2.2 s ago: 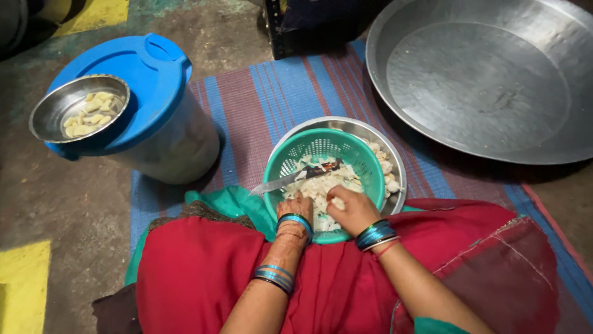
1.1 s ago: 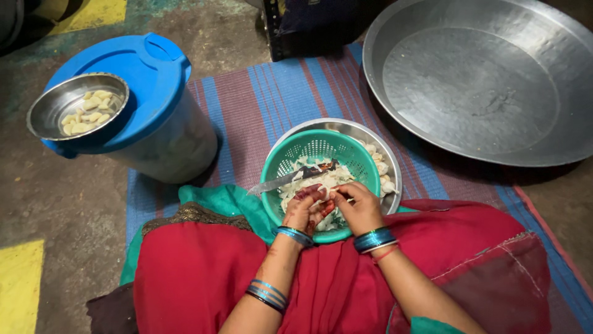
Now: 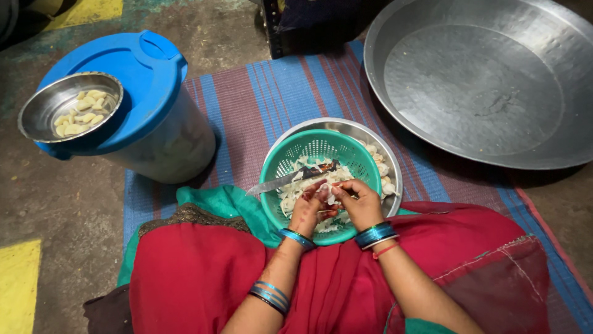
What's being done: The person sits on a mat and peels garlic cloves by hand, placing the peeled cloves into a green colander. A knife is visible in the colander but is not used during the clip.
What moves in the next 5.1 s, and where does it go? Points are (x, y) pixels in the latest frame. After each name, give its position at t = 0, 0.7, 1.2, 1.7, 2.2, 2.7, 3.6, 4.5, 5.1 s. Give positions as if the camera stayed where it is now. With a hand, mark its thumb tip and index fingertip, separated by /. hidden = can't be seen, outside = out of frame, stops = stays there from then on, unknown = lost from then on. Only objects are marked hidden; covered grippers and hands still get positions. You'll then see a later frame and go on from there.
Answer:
white garlic bulb: (329, 195) (321, 194) (321, 188) (326, 194) (331, 191) (321, 195) (318, 192) (381, 172) hidden
left hand: (323, 191)/(325, 183) (310, 183)/(325, 196) (311, 183)/(325, 181) (320, 191)/(319, 188) (320, 191)/(329, 178) (317, 188)/(318, 186) (324, 188)/(322, 190) (298, 187)/(297, 185) (298, 202)/(300, 183)
right hand: (335, 190)/(335, 188) (328, 194)/(331, 193) (344, 188)/(341, 180) (332, 196)/(333, 190) (341, 191)/(339, 187) (321, 200)/(325, 190) (334, 192)/(330, 188) (394, 170)/(393, 165) (377, 175)/(379, 172)

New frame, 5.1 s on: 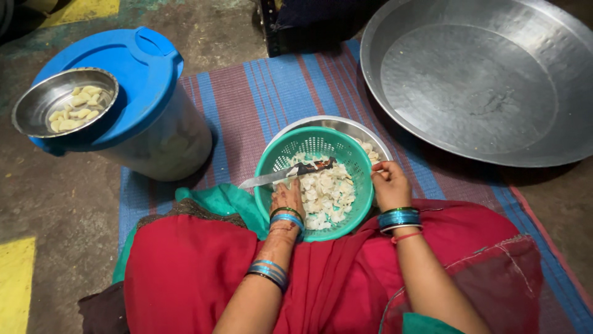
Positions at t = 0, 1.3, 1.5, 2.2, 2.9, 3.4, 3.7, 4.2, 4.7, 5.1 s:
white garlic bulb: hidden (317, 199) (316, 199) (314, 193) (326, 188) (314, 187) (304, 196) (313, 185) (305, 183) (291, 185)
left hand: (294, 200)/(296, 180) (321, 191)/(314, 191) (321, 190)/(313, 192) (306, 187)/(309, 179) (318, 188)/(325, 179) (317, 189)/(316, 180) (298, 182)/(300, 181) (323, 193)/(317, 182) (317, 182)/(301, 179) (292, 176)/(294, 187)
right hand: (373, 173)/(375, 169) (325, 202)/(330, 207) (326, 202)/(331, 206) (325, 196)/(328, 205) (340, 187)/(336, 191) (331, 185)/(332, 184) (308, 213)/(323, 199) (330, 195)/(335, 204) (325, 194)/(332, 204) (312, 201)/(321, 206)

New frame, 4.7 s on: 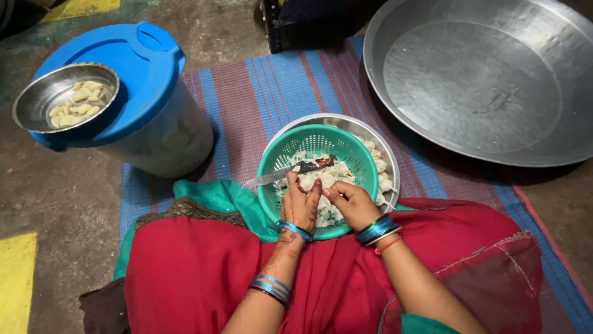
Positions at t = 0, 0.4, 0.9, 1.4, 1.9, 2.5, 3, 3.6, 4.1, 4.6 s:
white garlic bulb: (307, 183) (292, 184) (307, 195) (319, 187) (310, 186) (307, 186) (309, 184) (302, 192) (321, 199) (384, 167)
left hand: (319, 182)/(303, 178) (294, 175)/(295, 186) (293, 174)/(302, 174) (329, 189)/(323, 178) (314, 179)/(308, 179) (293, 179)/(301, 185) (319, 179)/(313, 176) (290, 177)/(301, 183) (297, 173)/(296, 188) (279, 173)/(273, 168)
right hand: (326, 193)/(334, 203) (314, 201)/(322, 206) (328, 187)/(327, 196) (339, 182)/(337, 194) (324, 190)/(328, 204) (324, 193)/(320, 201) (324, 198)/(323, 195) (318, 201)/(314, 200) (317, 201)/(320, 210) (385, 163)/(385, 176)

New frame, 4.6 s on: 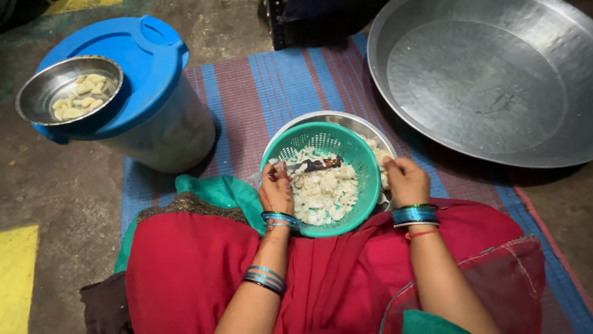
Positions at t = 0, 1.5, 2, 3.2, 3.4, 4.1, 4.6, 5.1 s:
left hand: (282, 169)/(276, 164) (315, 179)/(318, 166) (313, 182)/(317, 170) (313, 185)/(315, 174) (307, 184)/(311, 173) (319, 182)/(324, 172) (316, 181)/(331, 177) (323, 181)/(325, 169)
right hand: (388, 161)/(388, 173) (333, 184)/(332, 174) (331, 183)/(332, 175) (343, 184)/(341, 183) (337, 186)/(335, 186) (337, 189)/(338, 189) (331, 184)/(332, 177) (333, 181)/(334, 182)

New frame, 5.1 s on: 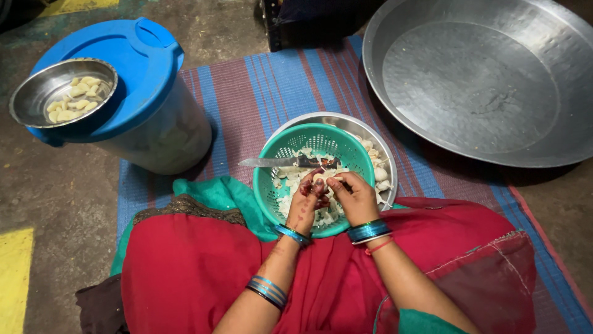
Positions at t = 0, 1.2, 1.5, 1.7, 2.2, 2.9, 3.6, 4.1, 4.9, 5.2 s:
white garlic bulb: (321, 182) (305, 181) (302, 181) (309, 186) (315, 188) (317, 188) (387, 174) hidden hidden hidden
left hand: (320, 181)/(322, 169) (291, 174)/(309, 168) (288, 175)/(308, 171) (297, 179)/(313, 177) (303, 176)/(322, 182) (309, 177)/(325, 191) (299, 185)/(307, 173) (317, 192)/(302, 175) (332, 195)/(315, 185) (332, 195)/(323, 183)
right hand: (330, 181)/(331, 182) (321, 196)/(326, 197) (321, 203)/(328, 199) (316, 195)/(322, 180) (325, 188)/(327, 185) (321, 193)/(320, 181) (384, 173)/(390, 163) (356, 170)/(356, 161) (332, 187)/(334, 185) (334, 187)/(341, 186)

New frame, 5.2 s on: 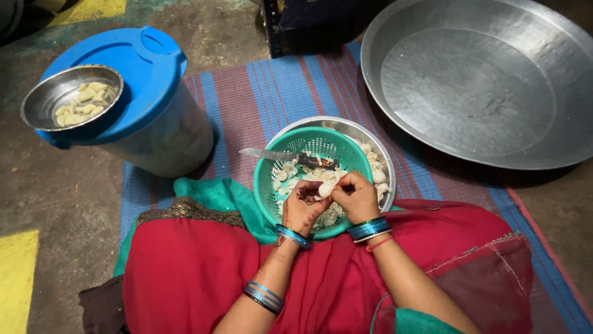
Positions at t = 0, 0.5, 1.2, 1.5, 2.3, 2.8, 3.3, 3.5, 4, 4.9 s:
left hand: (331, 198)/(322, 186) (323, 192)/(321, 181) (318, 188)/(323, 181) (320, 190)/(333, 180) (314, 189)/(314, 177) (319, 190)/(323, 177) (314, 190)/(311, 179) (318, 193)/(314, 182) (320, 194)/(318, 182) (316, 190)/(322, 174)
right hand: (333, 190)/(339, 189) (331, 186)/(333, 187) (329, 186)/(333, 185) (342, 181)/(346, 179) (323, 192)/(326, 187) (335, 183)/(340, 182) (326, 190)/(327, 191) (328, 194)/(324, 198) (331, 194)/(331, 200) (336, 192)/(330, 198)

